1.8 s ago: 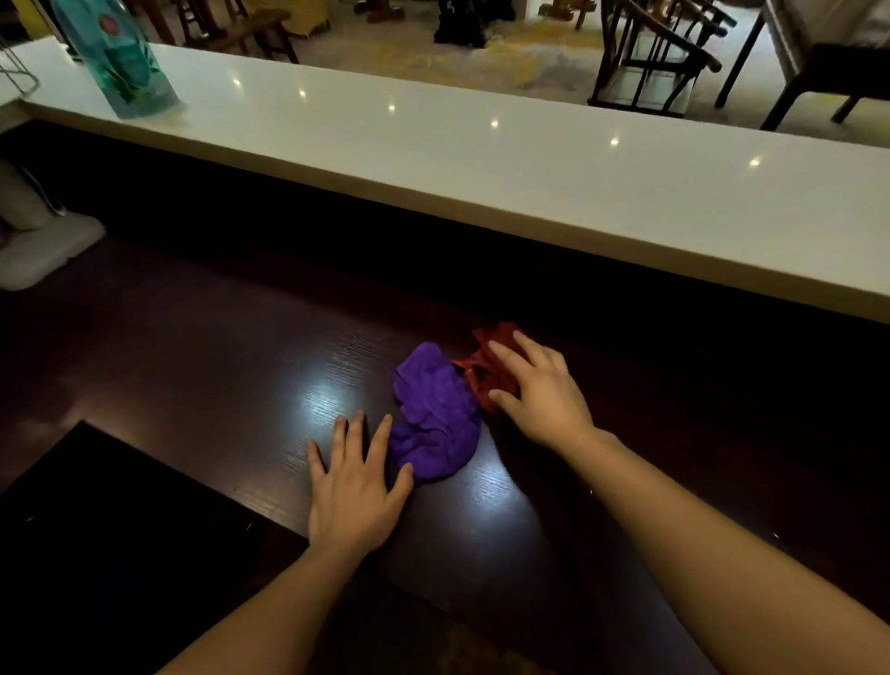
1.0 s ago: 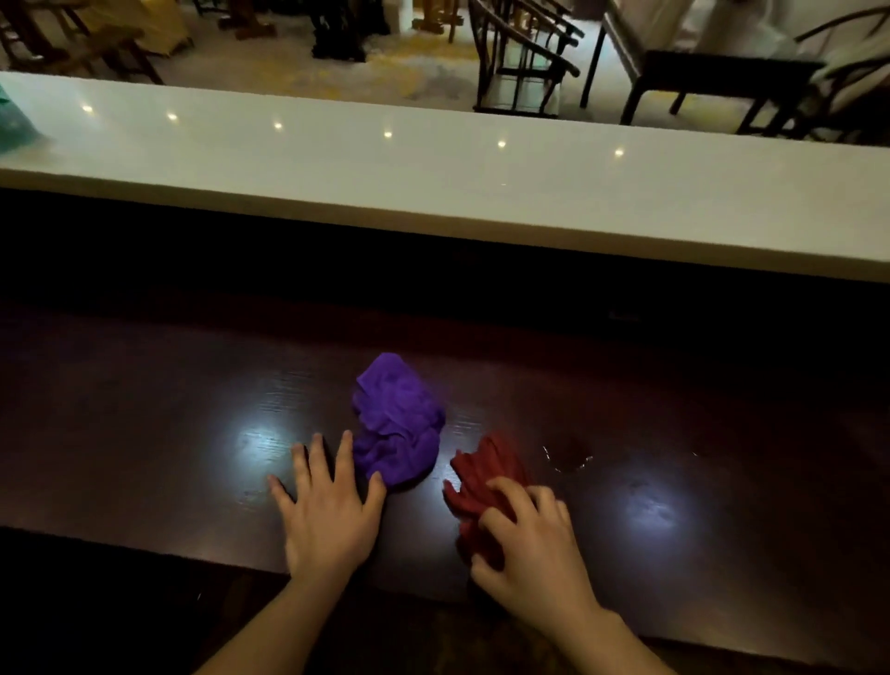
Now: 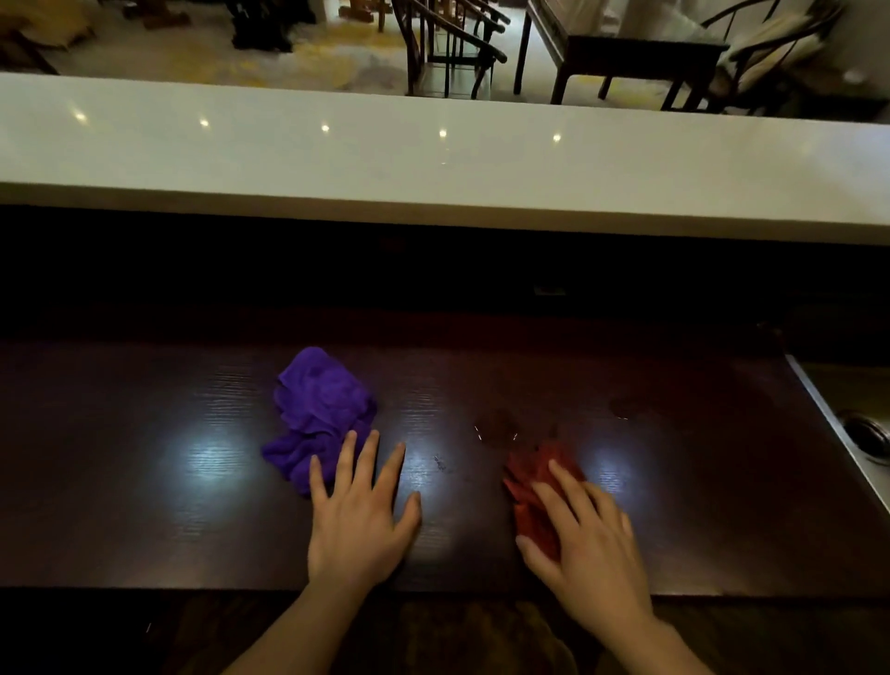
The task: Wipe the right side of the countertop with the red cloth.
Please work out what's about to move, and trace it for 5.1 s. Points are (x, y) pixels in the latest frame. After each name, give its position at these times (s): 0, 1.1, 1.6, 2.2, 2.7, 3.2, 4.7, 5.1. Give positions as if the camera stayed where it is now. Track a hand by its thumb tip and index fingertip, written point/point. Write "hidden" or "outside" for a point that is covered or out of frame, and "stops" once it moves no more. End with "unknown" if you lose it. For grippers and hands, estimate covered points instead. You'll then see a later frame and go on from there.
red cloth: (542, 498) (534, 459) (533, 418) (483, 410) (487, 428) (521, 459) (498, 428) (523, 488)
left hand: (414, 495)/(396, 449) (408, 493)/(395, 450) (407, 493)/(395, 449) (407, 493)/(396, 449) (404, 492)/(396, 448) (402, 492)/(396, 450) stops
right hand: (521, 545)/(536, 489) (514, 499)/(527, 450) (507, 448)/(523, 403) (457, 435)/(463, 393) (459, 463)/(465, 425) (531, 424)/(525, 421) (454, 447)/(467, 398) (478, 534)/(480, 471)

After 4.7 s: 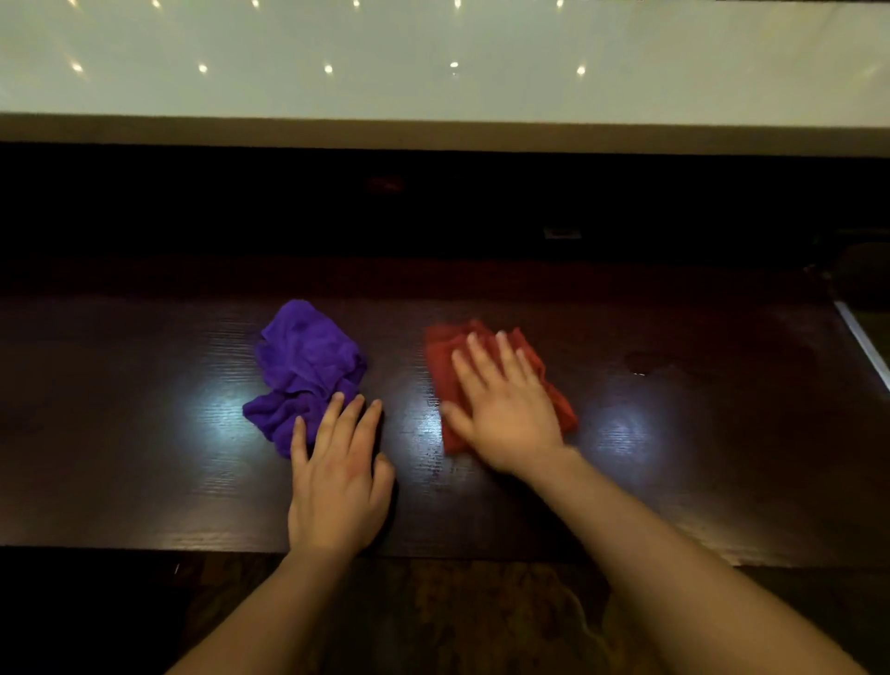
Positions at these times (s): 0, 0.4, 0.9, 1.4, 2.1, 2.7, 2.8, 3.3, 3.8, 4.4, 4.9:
red cloth: (495, 385) (520, 450) (653, 465) (702, 455) (730, 373) (637, 356) (613, 392) (585, 311) (532, 305) (669, 369) (535, 396)
left hand: (380, 456)/(376, 405) (383, 454)/(379, 410) (397, 456)/(377, 415) (468, 428)/(443, 392) (472, 429)/(445, 392) (471, 428)/(444, 396) stops
right hand: (448, 406)/(464, 353) (472, 498)/(477, 431) (605, 485)/(613, 428) (661, 473)/(660, 417) (682, 361)/(702, 330) (588, 354)/(602, 316) (565, 411)/(571, 361) (537, 316)/(550, 281) (487, 310)/(502, 274) (616, 367)/(633, 330) (493, 423)/(490, 372)

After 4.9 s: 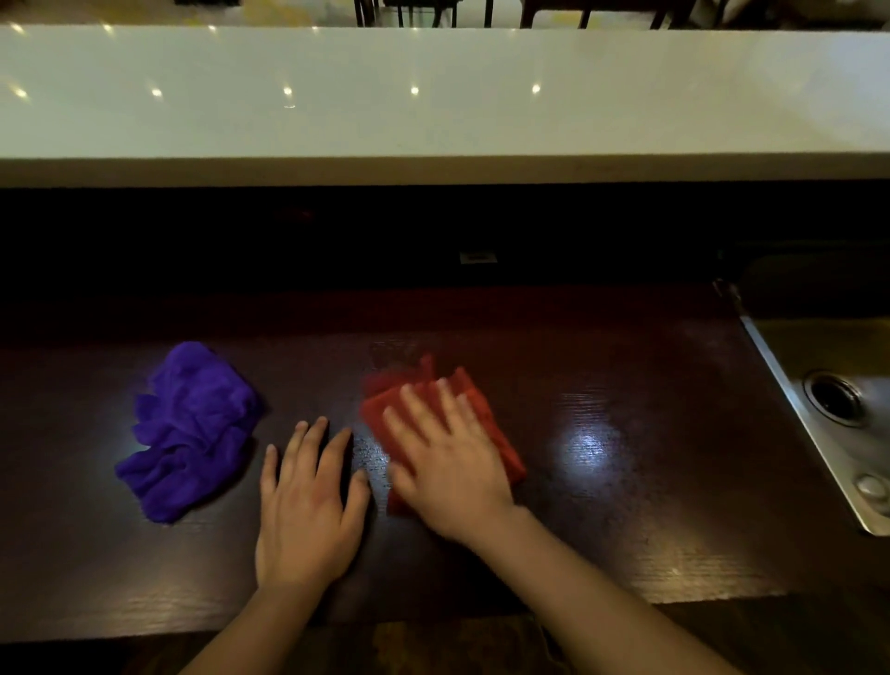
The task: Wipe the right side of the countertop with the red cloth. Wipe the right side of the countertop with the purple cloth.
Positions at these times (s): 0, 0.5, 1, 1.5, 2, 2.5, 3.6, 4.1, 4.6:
red cloth: (439, 433) (385, 374) (618, 464) (621, 428) (447, 434) (411, 419) (339, 479) (345, 371) (306, 361)
left hand: (358, 474)/(344, 437) (343, 466)/(320, 422) (352, 472)/(342, 439) (353, 474)/(340, 438) (368, 470)/(341, 432) (363, 468)/(343, 438) (242, 540)/(248, 491) (238, 545)/(246, 494) (242, 553)/(242, 496)
right hand: (393, 466)/(393, 410) (345, 401)/(343, 354) (562, 468)/(583, 419) (566, 433)/(578, 388) (386, 461)/(406, 399) (364, 456)/(374, 397) (293, 514)/(296, 452) (314, 366)/(318, 343) (139, 455)/(141, 385)

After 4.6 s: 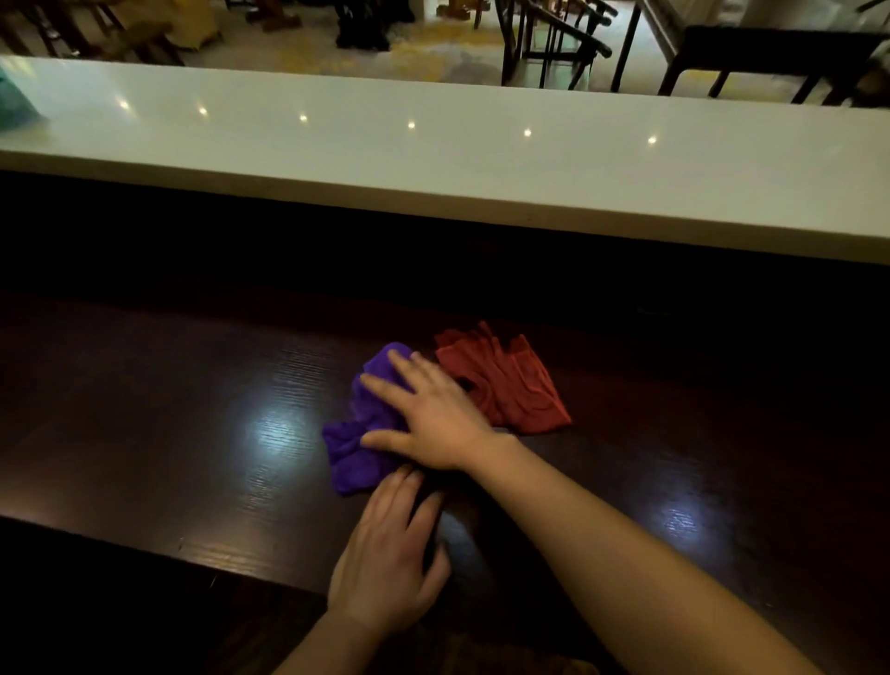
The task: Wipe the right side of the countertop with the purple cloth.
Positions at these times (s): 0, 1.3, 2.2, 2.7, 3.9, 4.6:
purple cloth: (378, 418) (609, 479) (570, 373) (560, 490) (836, 545) (795, 577)
left hand: (440, 550)/(437, 496) (535, 503)/(522, 452) (531, 500)/(523, 456) (529, 507)/(518, 459) (547, 520)/(539, 475) (665, 541)/(637, 479)
right hand: (369, 439)/(368, 378) (606, 533)/(603, 484) (575, 397)/(560, 352) (569, 544)/(550, 487) (819, 586)/(841, 541) (806, 635)/(828, 571)

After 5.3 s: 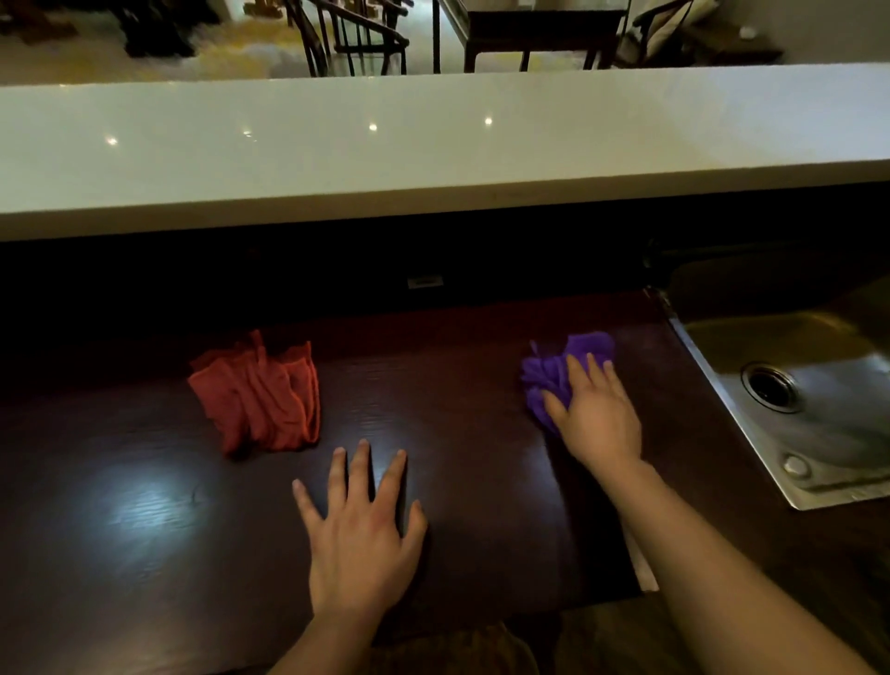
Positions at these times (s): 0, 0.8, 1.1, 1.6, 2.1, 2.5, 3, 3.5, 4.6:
purple cloth: (567, 379) (443, 427) (422, 369) (557, 362) (561, 372) (451, 397) (355, 356) (479, 358) (158, 438)
left hand: (416, 503)/(400, 453) (413, 506)/(391, 465) (412, 506)/(385, 464) (410, 503)/(387, 465) (410, 504)/(386, 467) (405, 498)/(383, 463) (393, 493)/(370, 456) (390, 495)/(374, 464) (117, 574)/(103, 540)
right hand: (545, 392)/(575, 355) (434, 472)/(441, 419) (394, 395)/(413, 350) (542, 385)/(559, 350) (539, 394)/(559, 360) (435, 429)/(441, 379) (350, 375)/(352, 334) (474, 387)/(480, 349) (168, 457)/(155, 417)

